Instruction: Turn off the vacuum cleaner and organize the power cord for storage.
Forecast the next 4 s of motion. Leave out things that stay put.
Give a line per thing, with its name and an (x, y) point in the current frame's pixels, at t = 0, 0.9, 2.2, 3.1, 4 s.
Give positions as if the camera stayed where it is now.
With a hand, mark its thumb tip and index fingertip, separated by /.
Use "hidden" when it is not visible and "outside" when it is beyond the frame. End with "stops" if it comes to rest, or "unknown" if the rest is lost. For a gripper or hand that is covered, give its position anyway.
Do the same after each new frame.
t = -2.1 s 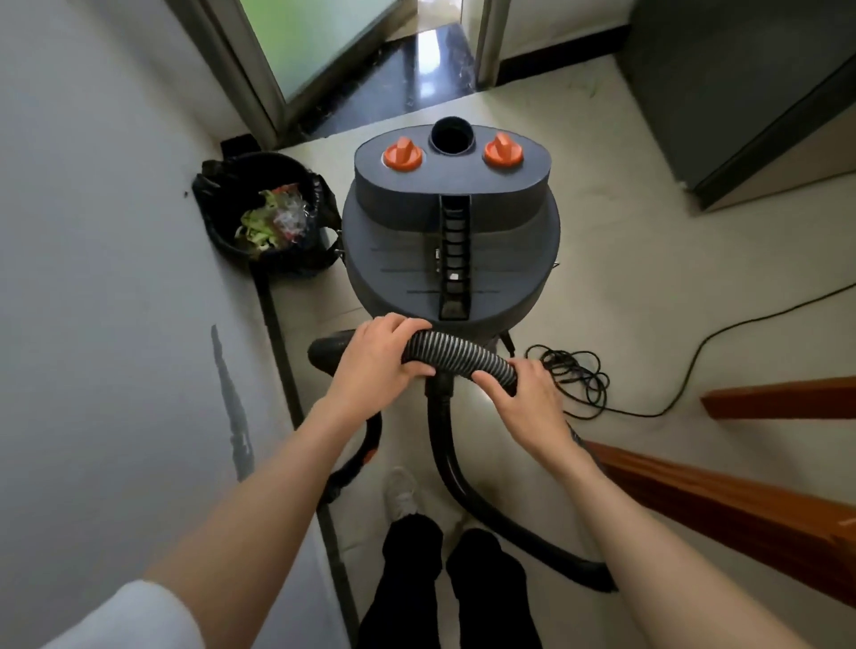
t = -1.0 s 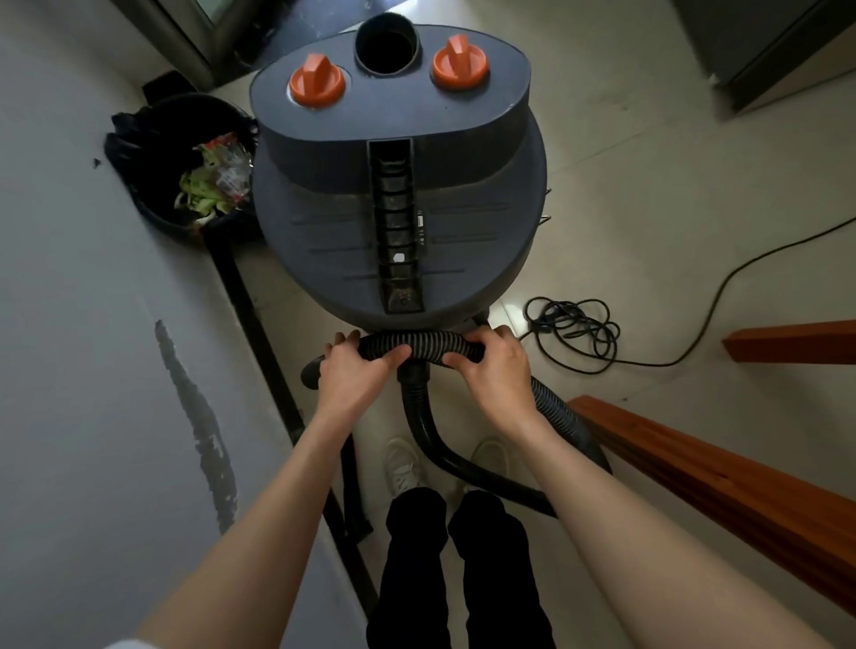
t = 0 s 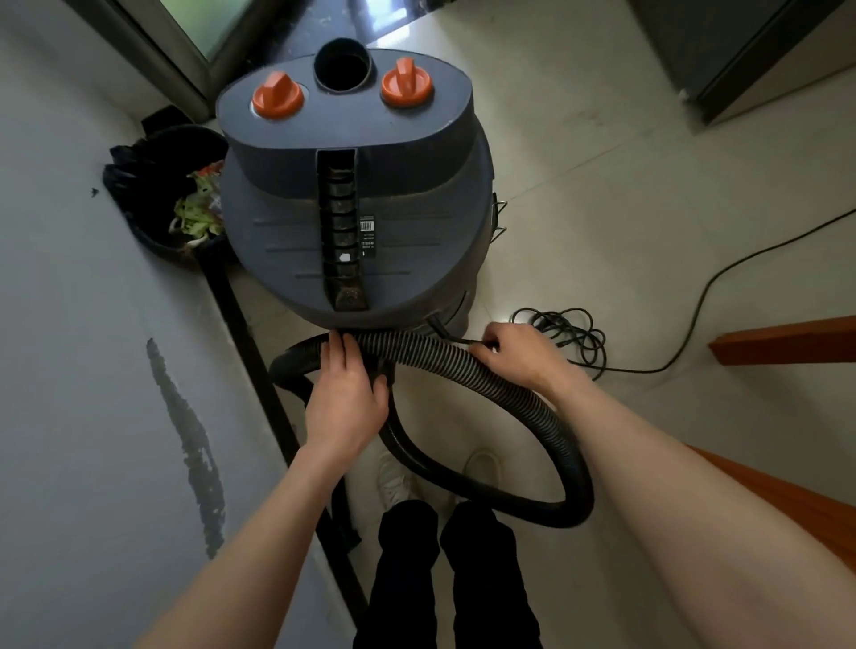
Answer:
gray canister vacuum cleaner: (357, 194) (357, 194) (373, 28) outside outside
black ribbed vacuum hose: (435, 356) (473, 351) stops
black power cord with plug: (562, 335) (556, 368) (559, 216) (577, 161) (642, 18)
left hand: (381, 368)/(345, 322) (451, 333)/(447, 315) (385, 58)/(347, 55) outside outside
right hand: (471, 342)/(483, 346) (576, 345)/(568, 354) (629, 61)/(615, 55) outside outside

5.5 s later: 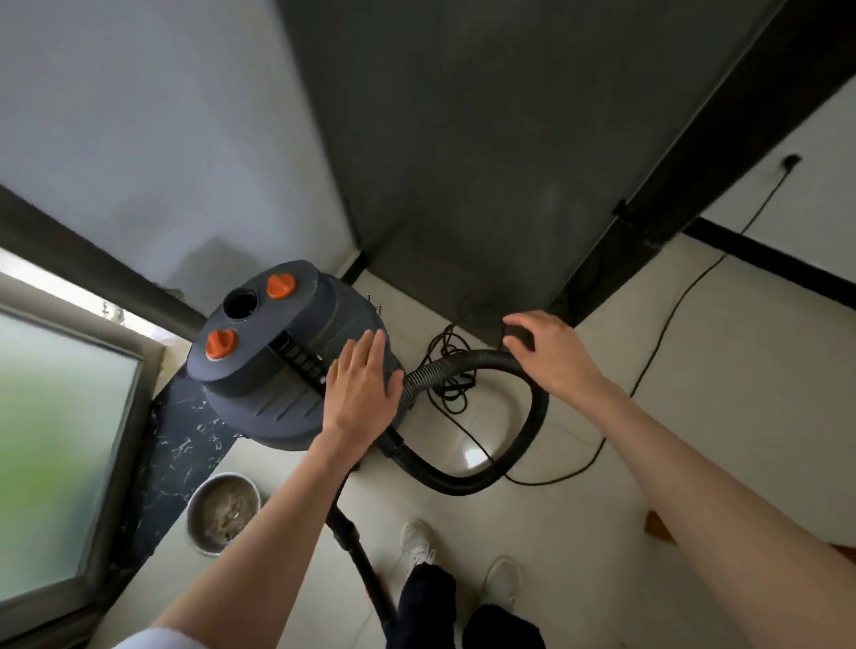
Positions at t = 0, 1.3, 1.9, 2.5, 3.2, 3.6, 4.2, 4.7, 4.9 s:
gray canister vacuum cleaner: (288, 355) hidden hidden hidden hidden (321, 360) stops
black power cord with plug: (452, 385) (452, 385) (452, 385) (785, 174) (832, 184) outside outside outside outside
left hand: (398, 366)/(377, 324) outside outside (795, 169)/(776, 176) (805, 162)/(817, 161) outside outside outside outside
right hand: (506, 336)/(503, 315) outside outside (832, 161)/(823, 141) (824, 219)/(789, 200) (848, 196)/outside outside outside outside

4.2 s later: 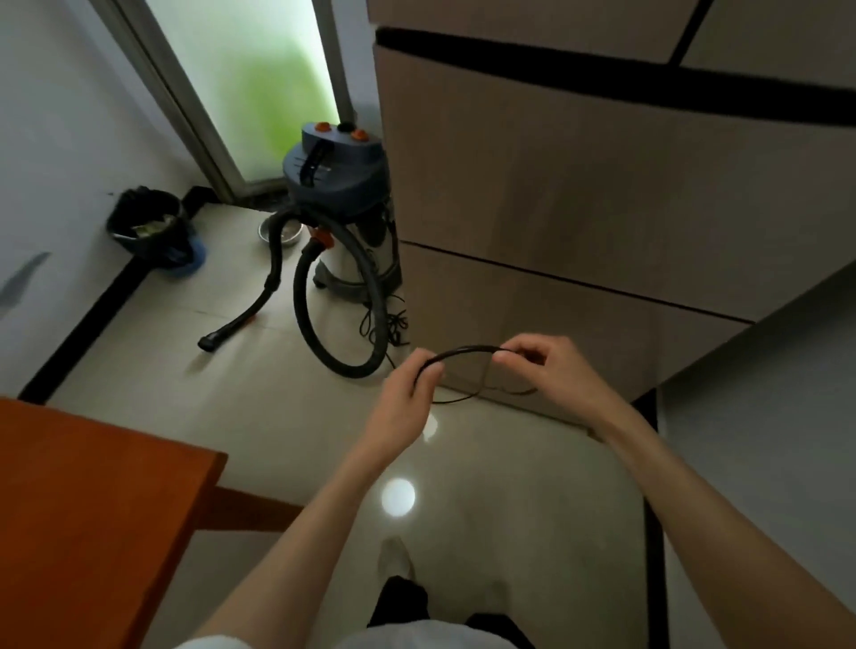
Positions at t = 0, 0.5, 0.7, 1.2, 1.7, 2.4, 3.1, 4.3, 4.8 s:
black power cord with plug: (468, 351) (367, 347) (381, 368) (346, 389) (285, 294) (235, 227) (218, 204) (209, 198) (209, 187)
left hand: (437, 359)/(443, 379) (286, 336)/(291, 334) (320, 360)/(323, 359) (284, 372)/(304, 356) (229, 304)/(237, 334) (86, 114)/(105, 119) (214, 199)/(237, 205) (199, 184)/(225, 193) (138, 107)/(143, 109)
right hand: (489, 356)/(493, 366) (448, 338)/(422, 352) (419, 345)/(404, 371) (370, 406)/(362, 403) (326, 268)/(310, 285) (343, 289)/(345, 293) (243, 207)/(237, 201) (222, 190)/(213, 197) (268, 271)/(269, 279)

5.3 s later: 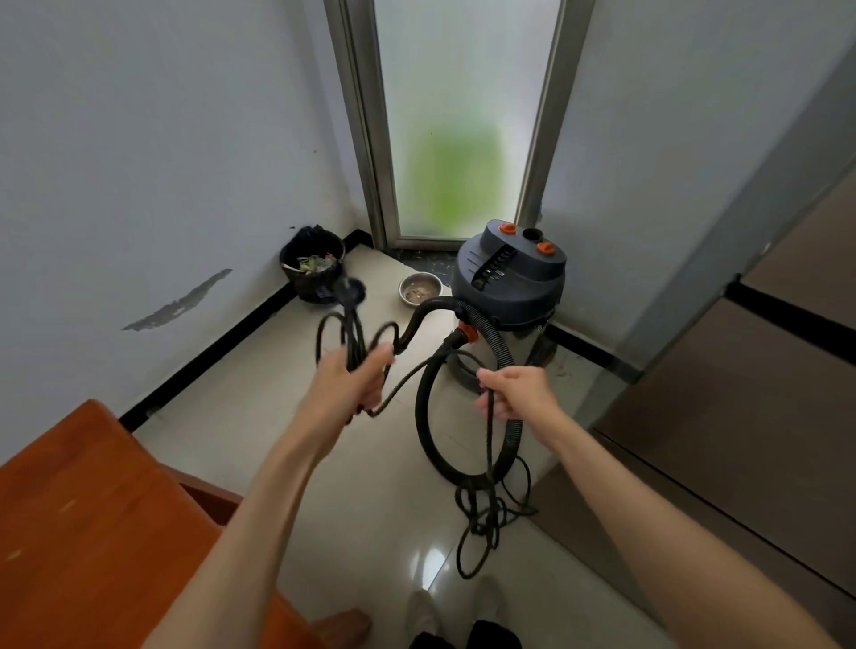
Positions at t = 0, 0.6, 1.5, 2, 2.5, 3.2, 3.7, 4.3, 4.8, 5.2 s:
black power cord with plug: (401, 381) (439, 408) (386, 411) (399, 411) (391, 321) (355, 391) (378, 382) (423, 395) (385, 381) (390, 371)
left hand: (388, 345)/(384, 369) (452, 358)/(463, 382) (303, 336)/(308, 360) (304, 347)/(315, 369) (352, 228)/(368, 257) (234, 277)/(252, 305) (309, 325)/(315, 349) (397, 351)/(390, 361) (332, 358)/(324, 357) (359, 320)/(348, 322)
right hand: (480, 373)/(480, 387) (496, 348)/(485, 362) (477, 384)/(466, 392) (550, 362)/(538, 379) (419, 435)/(404, 387) (469, 410)/(454, 405) (492, 370)/(481, 379) (441, 371)/(433, 379) (498, 376)/(497, 372) (420, 419)/(423, 394)

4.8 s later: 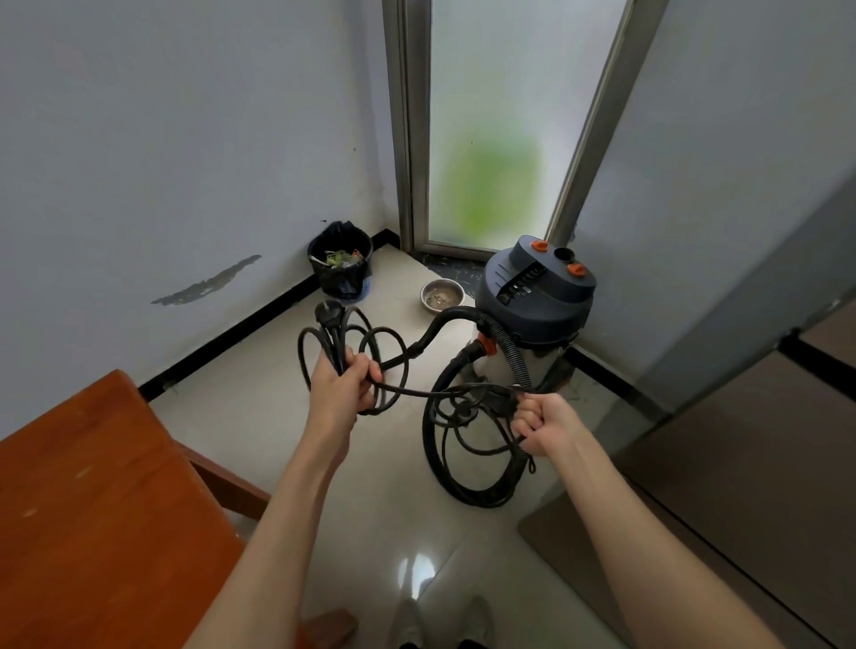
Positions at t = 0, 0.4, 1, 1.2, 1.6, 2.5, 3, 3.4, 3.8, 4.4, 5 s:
black power cord with plug: (408, 391) (415, 382) (397, 411) (384, 400) (383, 365) (394, 390) (417, 384) (409, 400) (396, 419) (401, 404) (398, 416)
left hand: (359, 362)/(353, 361) (391, 328)/(382, 329) (327, 339)/(317, 345) (330, 316)/(318, 323) (355, 296)/(344, 304) (399, 367)/(408, 381) (444, 413)/(430, 392) (392, 367)/(379, 379) (358, 376)/(342, 384) (375, 356)/(352, 363) (394, 367)/(383, 374)
right hand: (520, 398)/(521, 394) (439, 434)/(444, 408) (558, 397)/(538, 408) (522, 434)/(526, 448) (410, 397)/(413, 417) (424, 389)/(408, 381) (434, 392)/(419, 386) (444, 410)/(451, 415) (474, 373)/(454, 420) (456, 425)/(472, 395) (420, 415)/(414, 407)

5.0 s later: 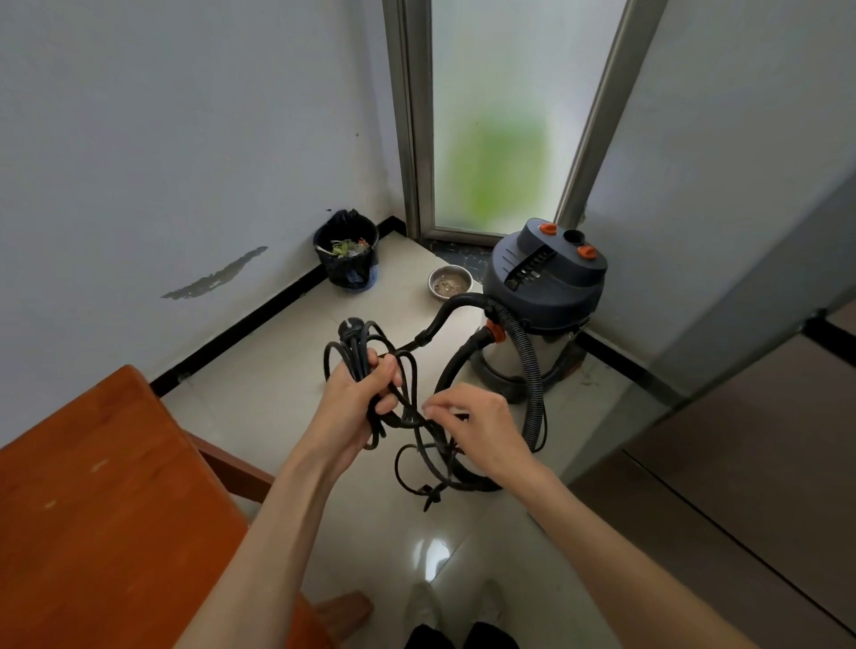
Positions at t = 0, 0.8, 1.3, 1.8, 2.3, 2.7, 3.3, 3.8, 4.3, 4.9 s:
black power cord with plug: (401, 408) (390, 402) (433, 408) (447, 404) (452, 389) (447, 416) (325, 258) (402, 340) (353, 284) (350, 346)
left hand: (395, 359)/(384, 366) (374, 351)/(396, 372) (422, 399)/(423, 408) (312, 385)/(323, 391) (462, 337)/(429, 258) (445, 376)/(433, 389) (265, 174)/(283, 199) (425, 328)/(418, 360) (295, 203)/(312, 230) (352, 272)/(347, 289)
right hand: (424, 406)/(417, 398) (382, 409)/(382, 397) (420, 380)/(414, 379) (464, 359)/(462, 366) (449, 336)/(457, 349) (434, 355)/(460, 368) (477, 432)/(488, 450) (438, 343)/(429, 336) (491, 359)/(513, 382) (465, 358)/(473, 378)

